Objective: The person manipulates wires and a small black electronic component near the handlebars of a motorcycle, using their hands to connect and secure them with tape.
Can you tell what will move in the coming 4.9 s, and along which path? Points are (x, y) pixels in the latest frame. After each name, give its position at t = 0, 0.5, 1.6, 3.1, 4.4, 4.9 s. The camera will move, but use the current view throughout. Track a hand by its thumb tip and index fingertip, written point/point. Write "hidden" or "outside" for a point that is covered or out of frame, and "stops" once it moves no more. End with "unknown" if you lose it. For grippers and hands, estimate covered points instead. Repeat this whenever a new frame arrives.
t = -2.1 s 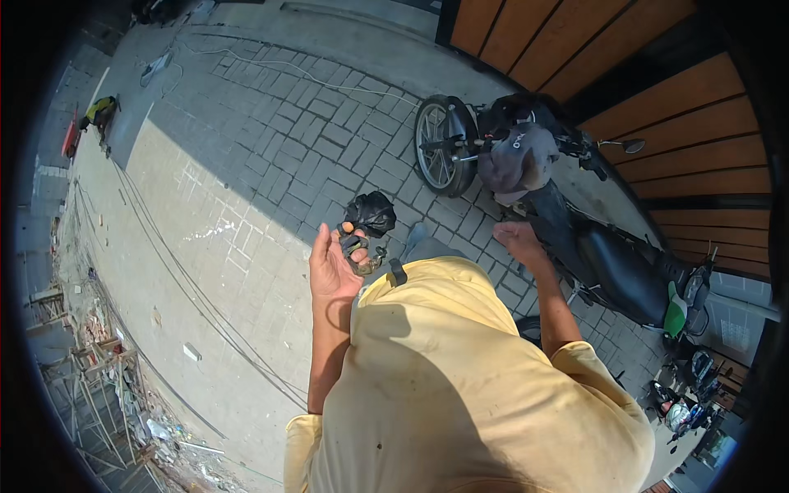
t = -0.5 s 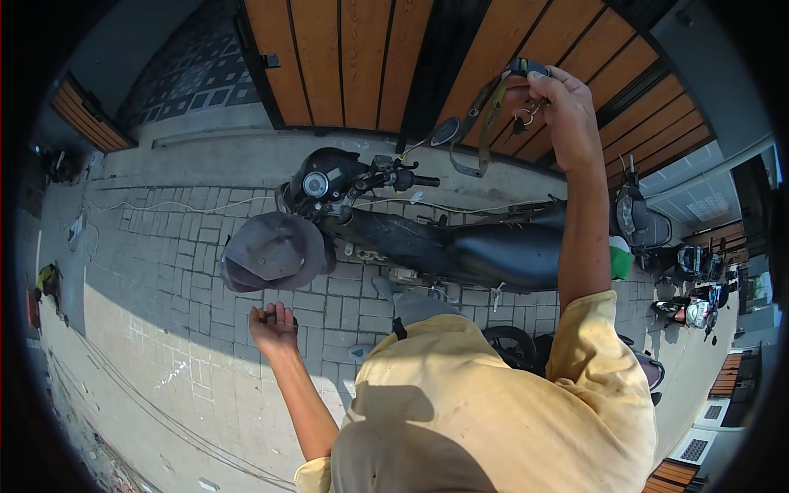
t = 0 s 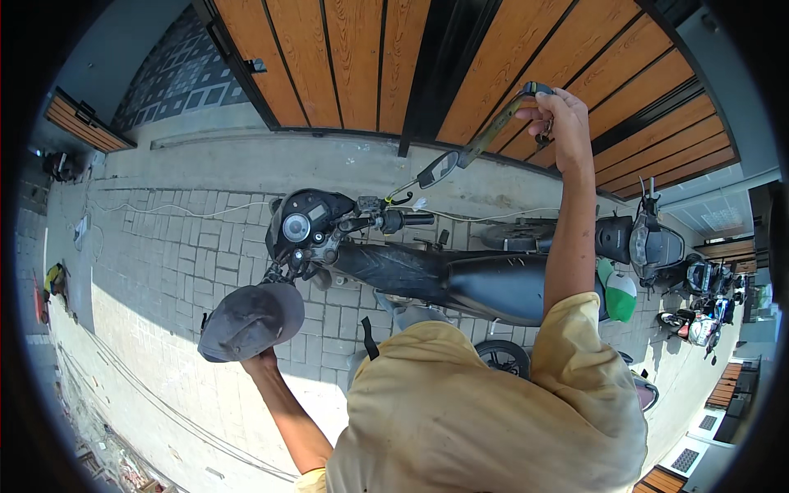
keys on an olive lanyard: (512, 108) (490, 100) (441, 131) (408, 186) (408, 269) (339, 256)
left hand: (230, 326)/(238, 312) (236, 327)/(236, 319) (242, 320)/(233, 320) (249, 343)/(230, 341) (250, 335)/(232, 334) (247, 318)/(228, 326)
right hand: (543, 91)/(530, 94) (517, 82)/(520, 96) (456, 118)/(454, 133) (425, 164)/(429, 167) (412, 273)/(415, 272) (340, 266)/(332, 245)

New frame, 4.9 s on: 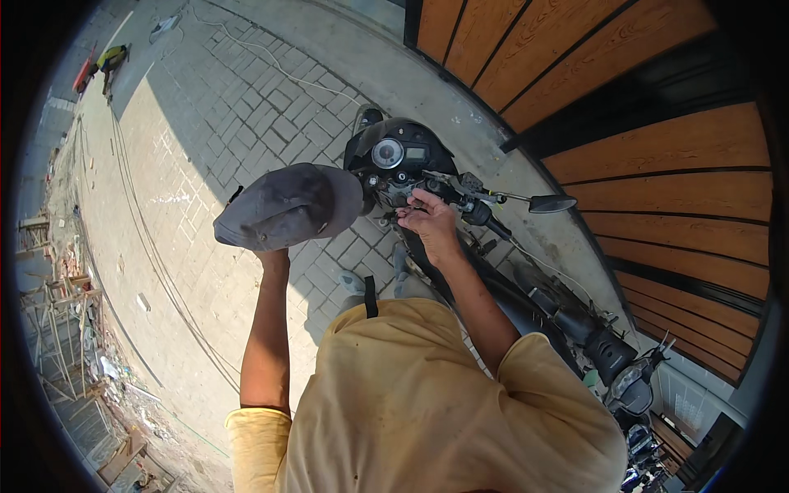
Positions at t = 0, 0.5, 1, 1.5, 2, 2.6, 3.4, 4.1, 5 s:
small black plastic bag: hidden hidden hidden hidden hidden (335, 312) (383, 324) (369, 350) (447, 376)
keys on an olive lanyard: (408, 207) (423, 182) (408, 178) (418, 175) (379, 193) (394, 192) stops
left hand: (274, 203)/(251, 198) (292, 213)/(265, 202) (294, 214)/(268, 201) (296, 212)/(271, 197) (289, 204)/(263, 190) (326, 296)/(325, 307) (380, 304)/(393, 257) (344, 301)/(350, 281) (460, 352)/(469, 349)
right hand: (402, 217)/(407, 191) (418, 176)/(424, 165) (408, 175)/(407, 163) (415, 176)/(421, 161) (367, 207)/(385, 180) (398, 287)/(391, 277) (413, 301)/(415, 294) (418, 391)/(409, 389) (465, 364)/(466, 363)

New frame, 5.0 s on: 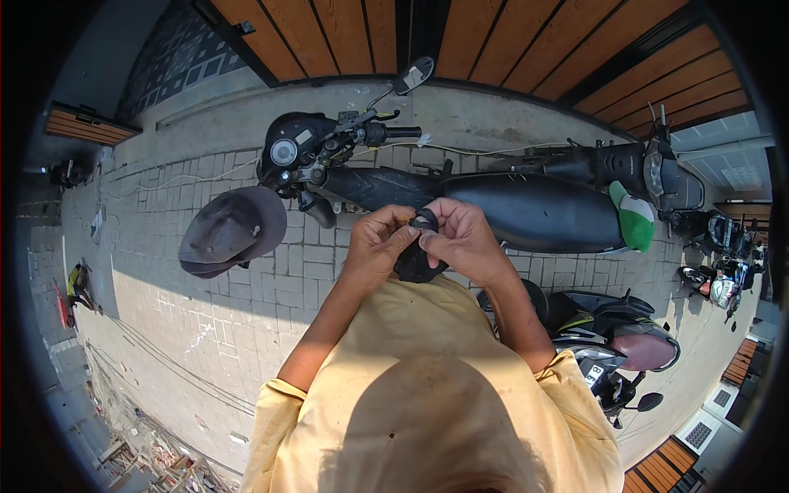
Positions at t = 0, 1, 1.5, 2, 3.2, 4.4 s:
small black plastic bag: (418, 255) (431, 230) (402, 207) (350, 169) (340, 158) (352, 150)
left hand: (415, 227)/(419, 219) (445, 223)/(448, 212) (363, 253)/(356, 237) (360, 157)/(365, 152) (344, 99)/(343, 96) (360, 117)/(357, 118)
right hand: (418, 230)/(419, 228) (463, 225)/(465, 235) (387, 275)/(416, 273) (368, 160)/(371, 163) (353, 129)/(352, 135) (376, 127)/(378, 133)

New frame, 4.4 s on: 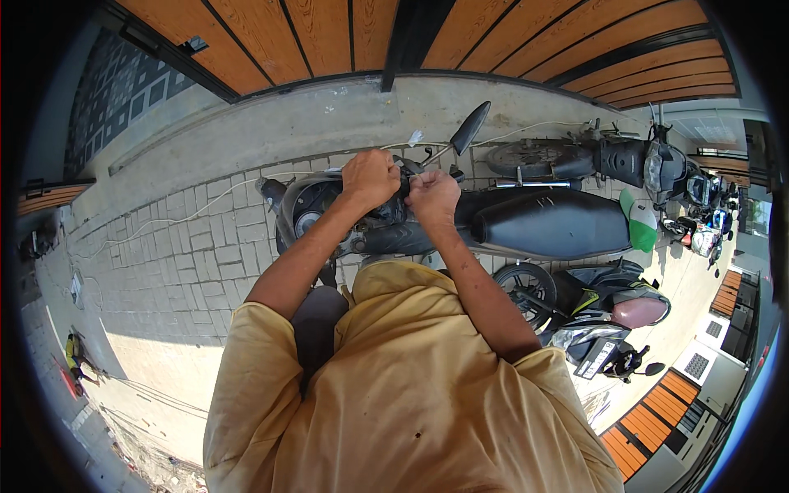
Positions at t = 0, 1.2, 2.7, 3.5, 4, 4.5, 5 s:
small black plastic bag: (390, 207) (381, 200) (377, 209) (368, 219) (384, 215) (397, 241) (454, 254)
left hand: (393, 167)/(387, 167) (388, 168)/(378, 169) (383, 186)/(384, 173) (373, 191)/(384, 171) (384, 197)/(381, 178) (407, 219)/(405, 216) (462, 248)/(445, 246)
right hand: (411, 174)/(414, 181) (408, 186)/(410, 182) (389, 197)/(395, 182) (377, 212)/(384, 206) (401, 187)/(404, 187) (439, 208)/(431, 213) (490, 239)/(480, 250)

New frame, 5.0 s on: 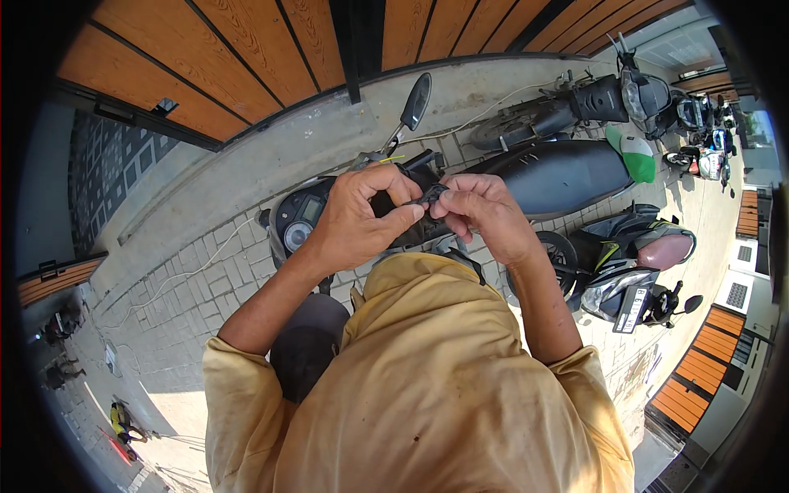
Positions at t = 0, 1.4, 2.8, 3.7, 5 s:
small black plastic bag: (413, 216) (364, 222) (389, 199) (370, 207) (370, 209)
left hand: (418, 207)/(400, 209) (354, 193)/(356, 193) (363, 176)/(359, 170) (347, 169)/(335, 152) (352, 180)/(348, 167)
right hand: (445, 191)/(440, 206) (360, 189)/(361, 196) (385, 158)/(393, 164) (377, 164)/(384, 163) (369, 154)/(372, 152)

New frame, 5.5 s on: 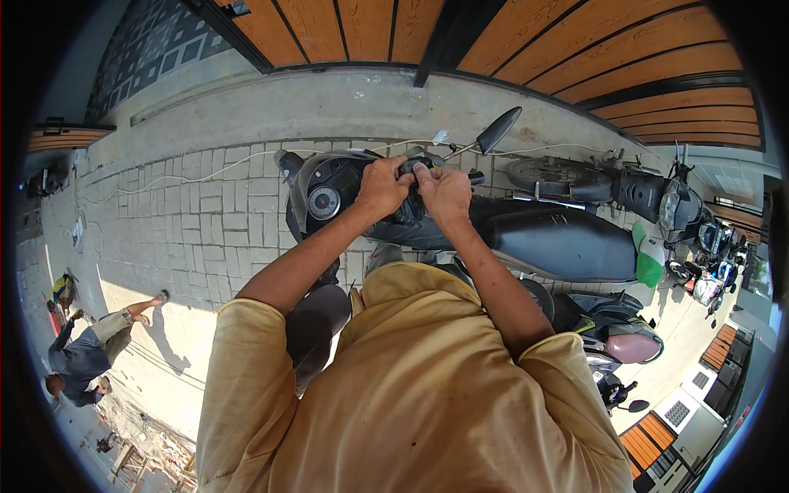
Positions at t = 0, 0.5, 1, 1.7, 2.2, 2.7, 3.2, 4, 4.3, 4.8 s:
small black plastic bag: (409, 203) (396, 198) (397, 197) (396, 203) (397, 202) (401, 200) (401, 197) (396, 194) (388, 193) (396, 194)
left hand: (410, 174)/(404, 154) (409, 155)/(404, 153) (413, 153)/(417, 152) (416, 153)/(416, 148) (421, 161)/(417, 153) (420, 154)/(420, 143) (411, 152)/(414, 150) (406, 156)/(412, 154) (409, 157)/(415, 154) (413, 158)/(419, 158)
right hand: (418, 168)/(426, 175) (425, 163)/(431, 172) (430, 161)/(433, 171) (424, 161)/(429, 169) (431, 168)/(438, 173) (433, 171)/(434, 176) (432, 171)/(434, 174) (403, 177)/(423, 176) (407, 178)/(423, 177) (412, 179)/(425, 170)

